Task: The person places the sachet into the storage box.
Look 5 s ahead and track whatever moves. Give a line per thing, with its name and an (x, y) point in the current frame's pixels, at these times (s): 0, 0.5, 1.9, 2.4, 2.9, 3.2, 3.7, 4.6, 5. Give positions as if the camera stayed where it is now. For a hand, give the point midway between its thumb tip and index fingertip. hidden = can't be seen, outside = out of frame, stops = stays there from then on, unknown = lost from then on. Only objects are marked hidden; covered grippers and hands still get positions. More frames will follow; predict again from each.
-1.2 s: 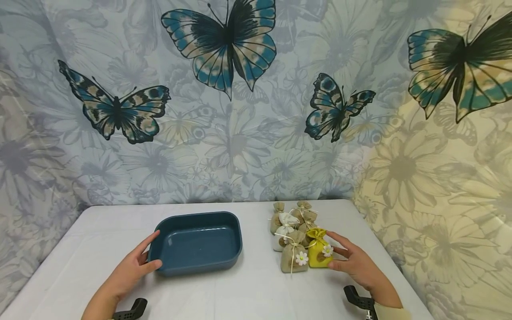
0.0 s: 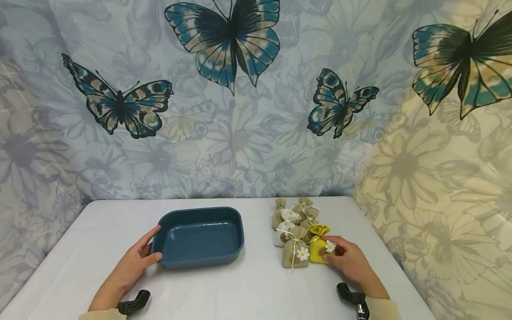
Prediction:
yellow sachet with daisy: (321, 248) (322, 248) (293, 191) (233, 191) (200, 215) (188, 226) (182, 228) (175, 231) (176, 230)
right hand: (329, 248) (330, 247) (303, 191) (243, 190) (206, 214) (195, 224) (192, 227) (186, 227) (201, 209)

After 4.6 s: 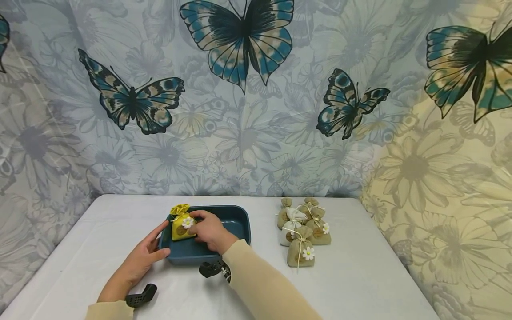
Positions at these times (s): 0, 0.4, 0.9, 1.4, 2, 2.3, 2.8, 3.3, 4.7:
right hand: (194, 224) (209, 206) (270, 194) (320, 219) (324, 236) (319, 244) (315, 252) (311, 257) (311, 257)

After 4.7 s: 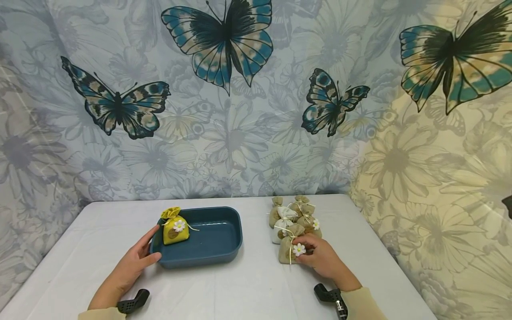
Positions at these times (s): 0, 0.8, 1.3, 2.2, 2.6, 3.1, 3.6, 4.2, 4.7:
tan burlap sachet with daisy: (290, 248) (291, 248) (291, 247) (272, 209) (236, 202) (202, 221) stops
right hand: (301, 253) (302, 253) (302, 249) (284, 212) (246, 204) (212, 222) (213, 223) (211, 225) (216, 213)

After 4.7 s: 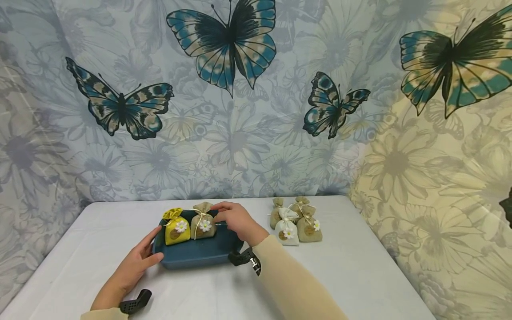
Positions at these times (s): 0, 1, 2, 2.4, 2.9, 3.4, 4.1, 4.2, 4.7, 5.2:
tan burlap sachet with daisy: (309, 228) (309, 228) (309, 228) (309, 228) (309, 229) (309, 230) (311, 230) (311, 230) (315, 230) (321, 227)
right hand: (218, 214) (304, 222) (327, 227) (321, 228) (316, 231) (317, 233) (319, 234) (320, 235) (324, 234) (330, 232)

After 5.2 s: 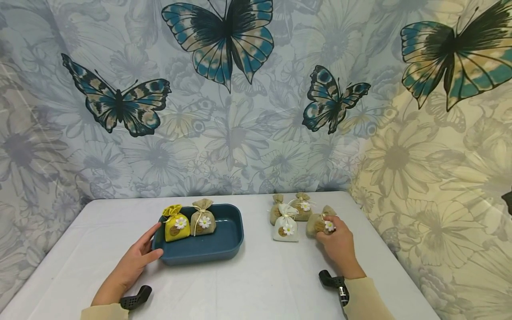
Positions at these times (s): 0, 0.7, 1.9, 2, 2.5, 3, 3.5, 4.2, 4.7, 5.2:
tan burlap sachet with daisy: (320, 223) (322, 216) (297, 211) (293, 212) (261, 202) (231, 206) (227, 210) (226, 220) stops
right hand: (330, 228) (331, 219) (309, 217) (305, 218) (273, 206) (242, 208) (236, 210) (238, 218) (256, 215) (303, 215)

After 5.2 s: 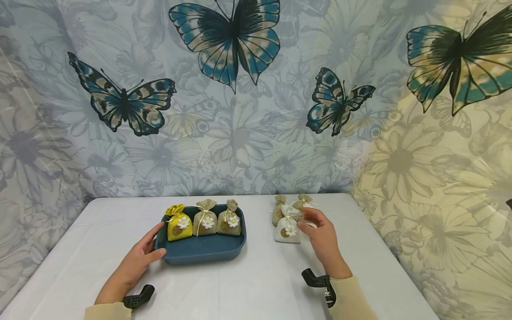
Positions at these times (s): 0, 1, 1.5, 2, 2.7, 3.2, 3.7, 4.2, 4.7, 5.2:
white sachet with daisy: (287, 228) (287, 228) (291, 228) (291, 231) (291, 235) (289, 238) (287, 240) (288, 237) (287, 235) (289, 232)
right hand: (306, 217) (296, 231) (296, 234) (297, 236) (296, 238) (294, 242) (293, 242) (295, 237) stops

